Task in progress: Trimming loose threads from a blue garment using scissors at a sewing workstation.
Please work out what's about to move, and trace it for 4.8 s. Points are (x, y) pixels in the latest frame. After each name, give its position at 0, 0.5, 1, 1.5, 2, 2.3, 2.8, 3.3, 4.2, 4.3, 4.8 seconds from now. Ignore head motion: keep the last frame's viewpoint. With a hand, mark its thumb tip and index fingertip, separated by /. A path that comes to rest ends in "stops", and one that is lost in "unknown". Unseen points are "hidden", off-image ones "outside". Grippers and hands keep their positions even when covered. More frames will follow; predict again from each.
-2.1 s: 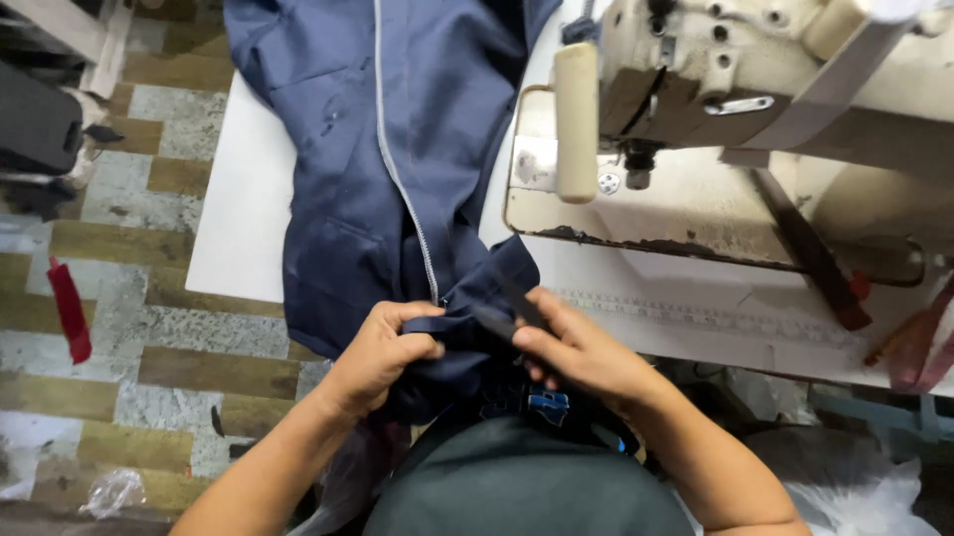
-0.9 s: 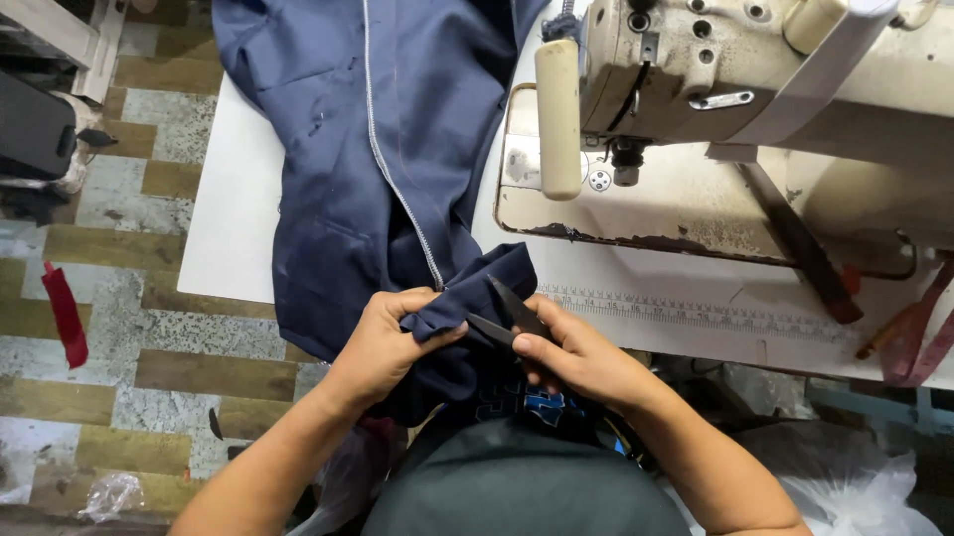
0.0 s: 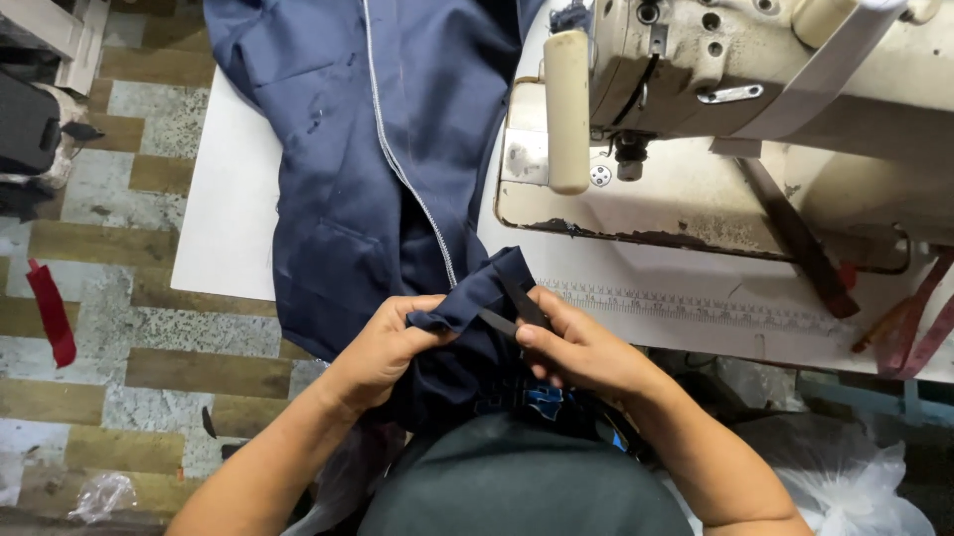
navy blue garment: (380, 179) (381, 182) (381, 192) (382, 189) (384, 183) (384, 185) (385, 191) (385, 190) (386, 189) (388, 184) (378, 134)
large black scissors: (532, 319) (518, 326) (523, 323) (517, 326) (538, 320) (549, 315) (538, 327) (537, 324) (529, 321) (532, 329) (592, 334)
left hand: (461, 334)/(477, 316) (447, 347)/(471, 332) (473, 341)/(470, 321) (469, 343)/(472, 328) (458, 346)/(465, 339) (444, 362)/(453, 349) (477, 340)/(480, 308) (471, 354)/(480, 321) (474, 343)/(471, 325) (472, 337)/(469, 317) (366, 180)/(356, 134)
right hand: (519, 330)/(513, 328) (502, 341)/(504, 333) (511, 338)/(510, 334) (504, 340)/(501, 337) (519, 334)/(513, 330) (530, 324)/(527, 322) (522, 342)/(522, 337) (529, 334)/(524, 330) (516, 338)/(514, 327) (517, 346)/(516, 337) (578, 345)/(574, 343)

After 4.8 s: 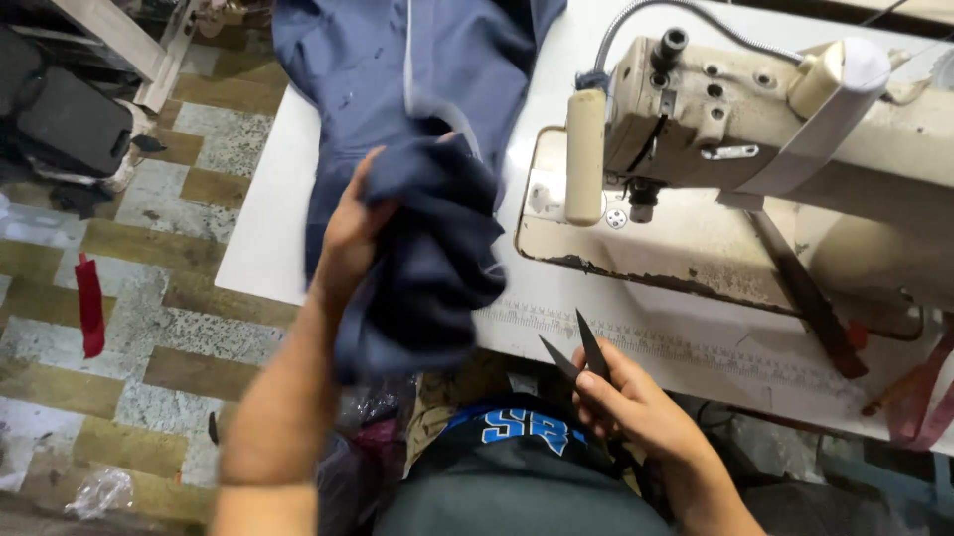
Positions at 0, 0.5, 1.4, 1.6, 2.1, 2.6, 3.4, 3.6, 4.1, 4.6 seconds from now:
navy blue garment: (414, 164) (413, 189) (395, 196) (399, 195) (402, 194) (401, 199) (407, 184) stops
large black scissors: (595, 366) (551, 342) (477, 326) (479, 325) (492, 333) (515, 317) (555, 321) (539, 333) (518, 325) (517, 331)
left hand: (399, 202)/(395, 162) (427, 318)/(432, 302) (418, 344)/(410, 328) (427, 347)/(418, 335) (431, 355)/(427, 328) (423, 375)/(427, 348) (443, 285)/(443, 282) (443, 321)/(439, 292) (453, 340)/(433, 342) (453, 344)/(429, 344)
right hand: (581, 375)/(578, 374) (534, 354)/(530, 349) (468, 346)/(471, 329) (464, 344)/(468, 332) (475, 353)/(479, 340) (492, 336)/(494, 325) (537, 336)/(524, 328) (518, 349)/(514, 345) (498, 342)/(502, 343) (502, 349)/(502, 343)

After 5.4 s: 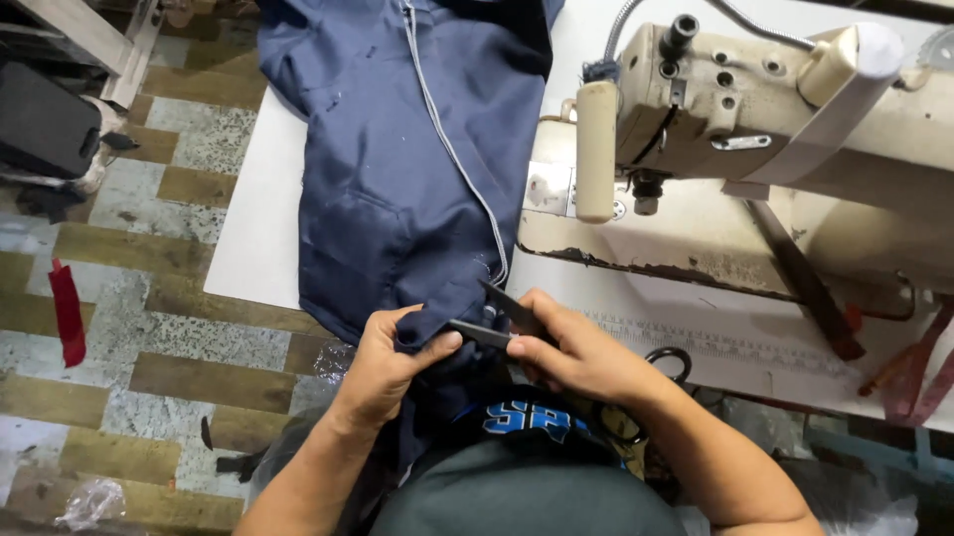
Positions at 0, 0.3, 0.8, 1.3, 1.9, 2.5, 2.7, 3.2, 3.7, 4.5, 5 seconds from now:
large black scissors: (528, 326) (527, 327) (525, 326) (521, 322) (524, 326) (562, 328) (531, 308) (597, 314) (538, 263) (536, 316) (564, 322)
left hand: (471, 342)/(461, 337) (465, 346)/(460, 327) (460, 350)/(460, 329) (471, 348)/(462, 331) (466, 347)/(454, 331) (467, 323)/(453, 317) (494, 311)/(480, 309) (475, 304)/(473, 297) (464, 313)/(463, 302) (491, 339)/(485, 322) (488, 343)/(485, 333)
right hand: (511, 346)/(513, 338) (511, 347)/(512, 337) (513, 345)/(513, 338) (501, 338)/(503, 333) (508, 345)/(509, 343) (530, 346)/(538, 325) (499, 318)/(505, 289) (478, 265)/(480, 262) (510, 274)/(510, 263) (511, 331)/(516, 326) (538, 338)/(545, 330)

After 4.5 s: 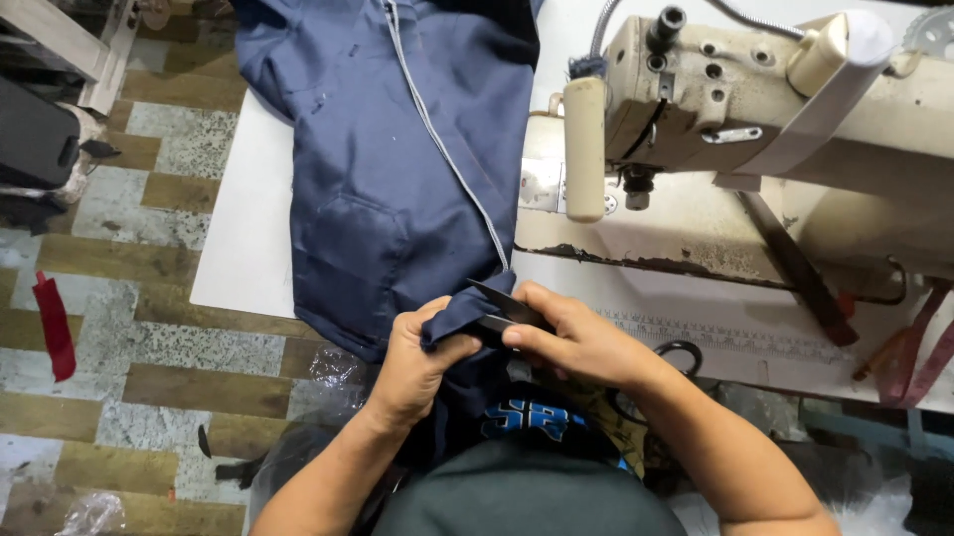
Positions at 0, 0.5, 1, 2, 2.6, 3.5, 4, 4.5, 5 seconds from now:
navy blue garment: (402, 179) (406, 177) (400, 193) (410, 193) (408, 187) (413, 174) (407, 182) (400, 156) (412, 227)
large black scissors: (529, 319) (559, 323) (603, 321) (517, 278) (538, 253) (545, 294) (627, 261) (684, 269) (684, 269)
left hand: (486, 344)/(479, 327) (482, 349)/(478, 338) (465, 322)/(469, 319) (500, 311)/(494, 316) (494, 308)/(485, 310) (503, 309)/(495, 301) (481, 291)/(478, 276) (465, 248)/(438, 191) (450, 169)/(448, 174)
right hand: (505, 335)/(510, 330) (532, 341)/(539, 333) (493, 274)/(487, 263) (512, 272)/(499, 268) (509, 267)/(507, 237) (526, 306)/(525, 310) (608, 272)/(604, 249) (459, 259)/(453, 234) (465, 235)/(468, 220)

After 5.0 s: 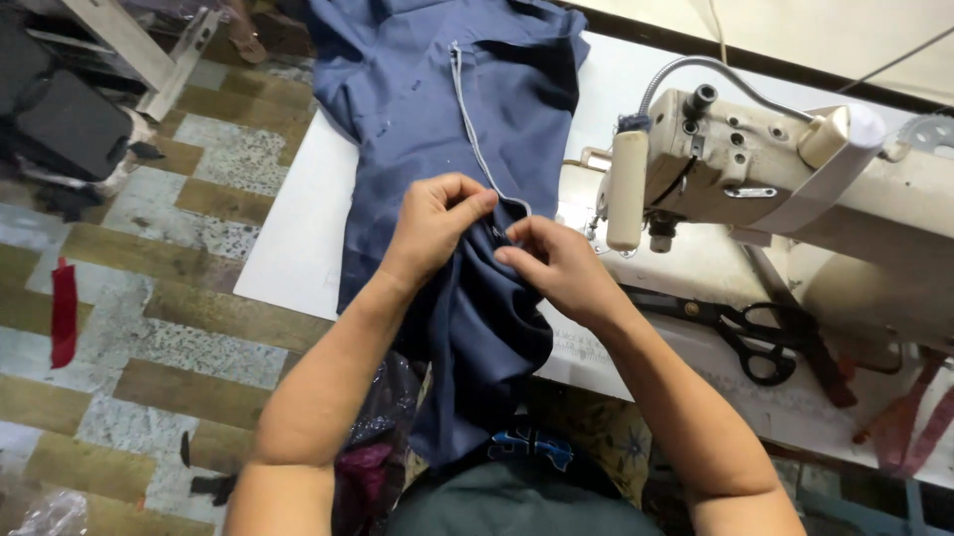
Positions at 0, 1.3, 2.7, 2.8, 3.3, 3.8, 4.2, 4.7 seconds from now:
navy blue garment: (455, 246) (441, 189) (450, 170) (443, 153) (423, 189) (426, 165) (434, 178) (398, 147)
left hand: (496, 199)/(493, 203) (467, 246)/(474, 271) (369, 133)/(387, 136) (389, 134)/(399, 138) (467, 358)/(476, 332) (327, 256)/(330, 220) (338, 271)/(352, 256) (522, 172)/(513, 90)
right hand: (501, 259)/(505, 246) (515, 263)/(517, 280) (528, 281)/(517, 242) (511, 312)/(494, 280) (471, 162)/(475, 133) (445, 314)/(448, 321) (512, 340)/(511, 332) (413, 350)/(410, 344)

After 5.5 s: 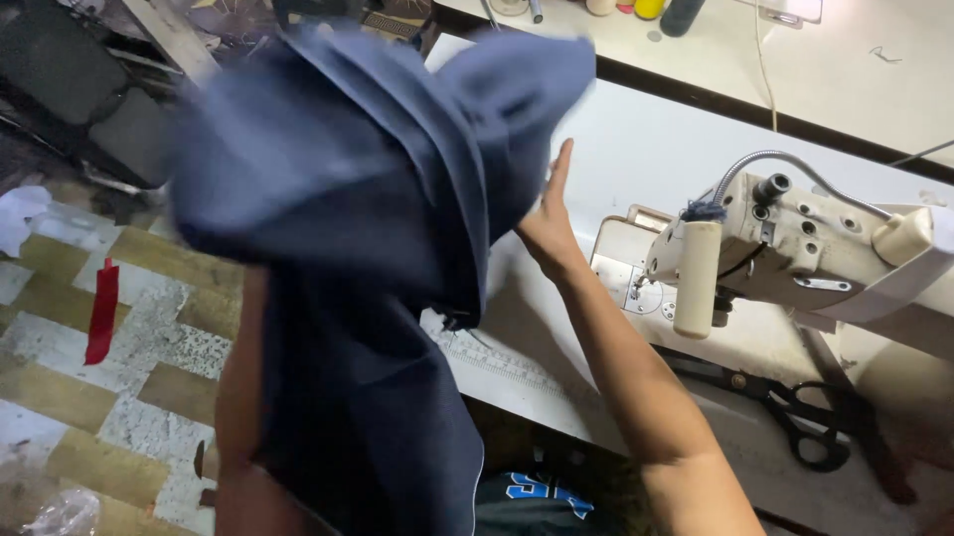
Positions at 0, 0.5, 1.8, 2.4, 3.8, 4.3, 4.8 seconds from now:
navy blue garment: (373, 208) (437, 236) (496, 214) (510, 207) (472, 176) (453, 190) (457, 193)
left hand: (369, 166)/(360, 139) (333, 113)/(312, 77) (433, 110)/(471, 82) (461, 317)/(502, 246) (372, 196)/(408, 202) (409, 257)/(426, 247) (397, 256)/(385, 227)
right hand: (483, 205)/(566, 139) (575, 215)/(566, 216) (526, 335)/(484, 312) (543, 342)/(538, 309) (611, 190)/(601, 190) (524, 271)/(513, 245) (541, 278)/(536, 271)

